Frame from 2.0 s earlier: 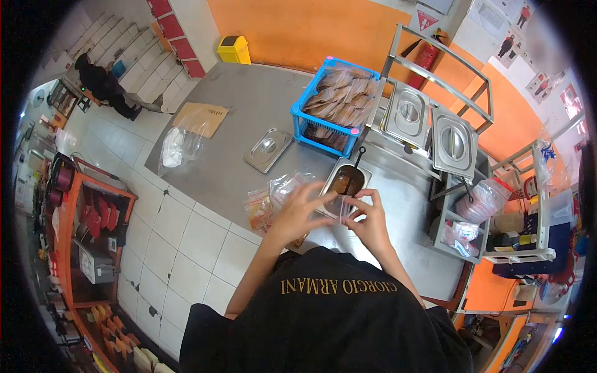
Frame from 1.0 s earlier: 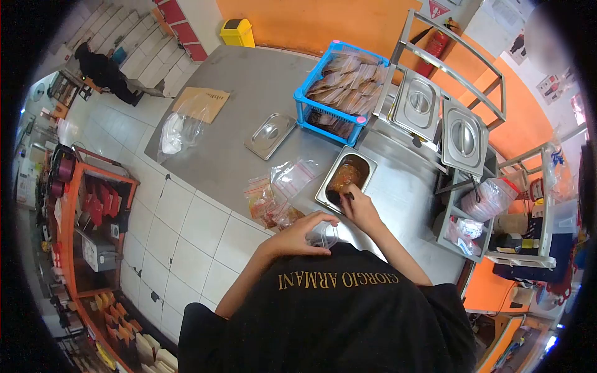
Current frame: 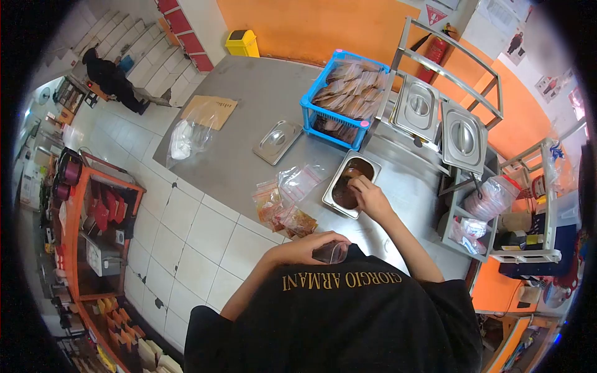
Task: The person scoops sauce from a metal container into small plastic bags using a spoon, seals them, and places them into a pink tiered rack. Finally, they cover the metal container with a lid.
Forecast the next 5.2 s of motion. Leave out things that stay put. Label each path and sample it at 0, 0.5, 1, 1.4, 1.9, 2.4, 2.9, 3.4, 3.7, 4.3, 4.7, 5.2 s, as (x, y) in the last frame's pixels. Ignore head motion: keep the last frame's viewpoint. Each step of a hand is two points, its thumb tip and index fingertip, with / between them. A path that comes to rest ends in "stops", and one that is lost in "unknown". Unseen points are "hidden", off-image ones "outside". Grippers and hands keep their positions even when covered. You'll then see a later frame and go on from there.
black ladle spoon: (354, 181) (358, 180) (360, 182) (364, 189) (370, 190) (356, 201) (376, 193) (376, 194) (379, 194) (406, 167) (411, 174) (410, 177)
small clear zip bag: (331, 252) (332, 251) (338, 254) (335, 251) (312, 210) (299, 198) (303, 195) (309, 195) (316, 188) (356, 178) stops
left hand: (329, 267)/(348, 240) (332, 271)/(353, 241) (327, 261)/(354, 246) (327, 262)/(351, 242) (322, 221)/(315, 190) (315, 207)/(295, 175) (315, 203)/(300, 176) (322, 203)/(308, 176) (328, 195)/(317, 170) (362, 188)/(355, 156) (366, 186)/(359, 149) (362, 181)/(357, 151)
right hand: (354, 190)/(352, 182) (363, 190)/(359, 183) (362, 183)/(360, 181) (371, 180)/(365, 182) (385, 182)/(378, 183) (357, 197)/(354, 200) (393, 188)/(386, 188) (393, 190)/(387, 190) (397, 190)/(390, 190) (438, 165)/(428, 160) (438, 175)/(426, 169) (437, 181)/(426, 176)

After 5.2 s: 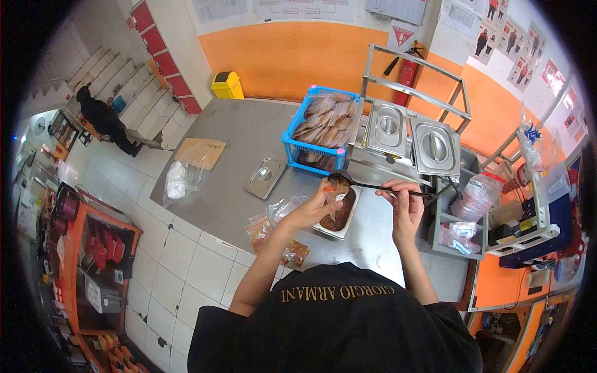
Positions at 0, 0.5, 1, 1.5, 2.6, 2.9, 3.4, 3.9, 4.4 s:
black ladle spoon: (376, 187) (371, 195) (374, 192) (351, 212) (350, 188) stops
small clear zip bag: (335, 198) (333, 200) (332, 196) (296, 196) (323, 213) (317, 217) (318, 221) (287, 250) (279, 252)
left hand: (341, 201)/(335, 176) (340, 197)/(343, 180) (336, 197)/(333, 174) (267, 178)/(287, 168) (309, 204)/(305, 179) (308, 206)/(304, 181) (309, 214)/(308, 195) (284, 243)/(279, 234) (277, 256)/(275, 253)
right hand: (404, 187)/(395, 186) (395, 200)/(385, 199) (401, 195)/(391, 192) (360, 209)/(367, 202) (340, 204)/(343, 201) (337, 214)/(339, 207) (330, 215)/(332, 210) (299, 241)/(297, 236) (285, 244)/(281, 242)

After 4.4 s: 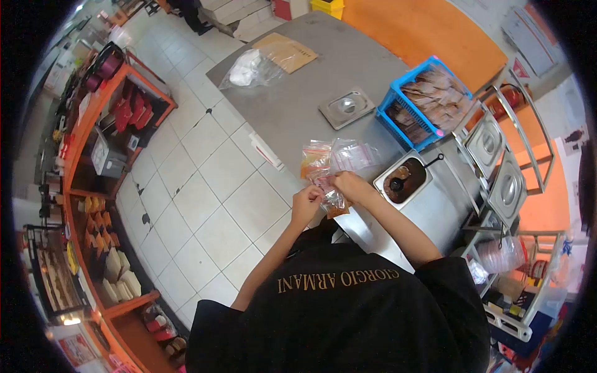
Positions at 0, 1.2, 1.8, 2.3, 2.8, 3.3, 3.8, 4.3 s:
left hand: (321, 193)/(321, 189) (337, 209)/(337, 204) (338, 206)/(337, 203) (337, 206)/(338, 199) (328, 198)/(328, 193) (326, 206)/(328, 200) stops
right hand: (335, 185)/(333, 180) (347, 186)/(345, 180) (340, 168)/(339, 167) (326, 167)/(327, 164) (334, 188)/(328, 176) (322, 176)/(330, 167) (321, 174)/(328, 171) (315, 154)/(316, 149)

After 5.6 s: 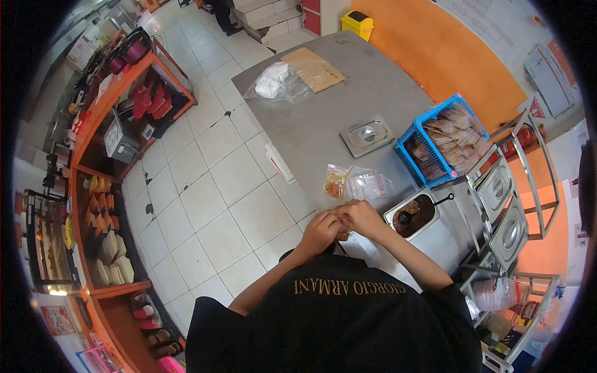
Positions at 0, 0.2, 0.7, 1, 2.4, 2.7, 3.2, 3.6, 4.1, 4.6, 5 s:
bunch of sauce-filled bags: (341, 228) (342, 222) (339, 222) (335, 243) outside (148, 364) (114, 355) (104, 362) (101, 363) (99, 354) (99, 353)
left hand: (337, 226)/(338, 222) (337, 226)/(337, 222) (338, 229)/(338, 224) (331, 247)/(328, 243) outside/(166, 370) (151, 368)/(146, 357) (173, 362)/(175, 359) outside outside (170, 358)/(173, 355) (161, 363)/(165, 361)
right hand: (343, 216)/(341, 212) (340, 193)/(339, 190) (334, 182)/(335, 180) (341, 241)/(339, 237) outside (142, 366)/(139, 367) (110, 352)/(109, 353) (100, 359)/(99, 360) (98, 361)/(97, 360) (95, 351)/(94, 350) (93, 350)/(91, 348)

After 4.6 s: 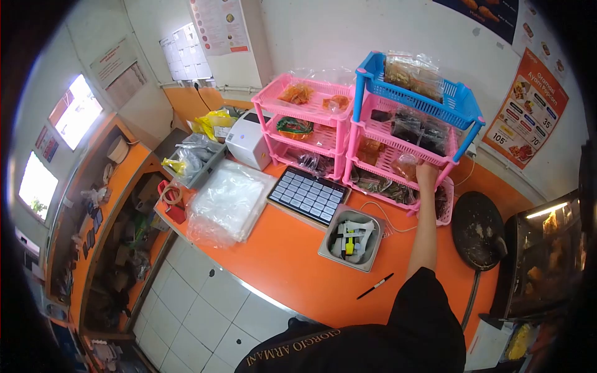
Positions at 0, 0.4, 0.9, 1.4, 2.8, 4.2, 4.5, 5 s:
left hand: (261, 346)/(262, 347) (263, 333)/(264, 332) (270, 331)/(270, 332) (268, 346)/(270, 347) unknown
right hand: (419, 158)/(425, 154) (426, 153)/(433, 151) (372, 158)/(380, 156) (374, 181)/(382, 175) outside unknown

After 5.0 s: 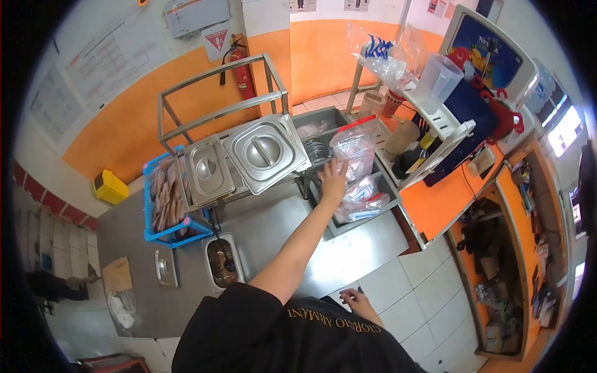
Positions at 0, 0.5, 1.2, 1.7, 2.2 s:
stack of empty zip bags: (341, 177) (328, 185) stops
small steel lid: (166, 267) (166, 267) (173, 274) (213, 270) (223, 264)
left hand: (345, 178)/(343, 157) (292, 271)/(295, 256) (180, 269)/(170, 269) (211, 265)/(207, 266) (210, 263)/(200, 260)
right hand: (342, 293)/(340, 291) (319, 285)/(317, 282) (286, 298)/(287, 294) (260, 272)/(262, 268) (229, 257)/(233, 251)

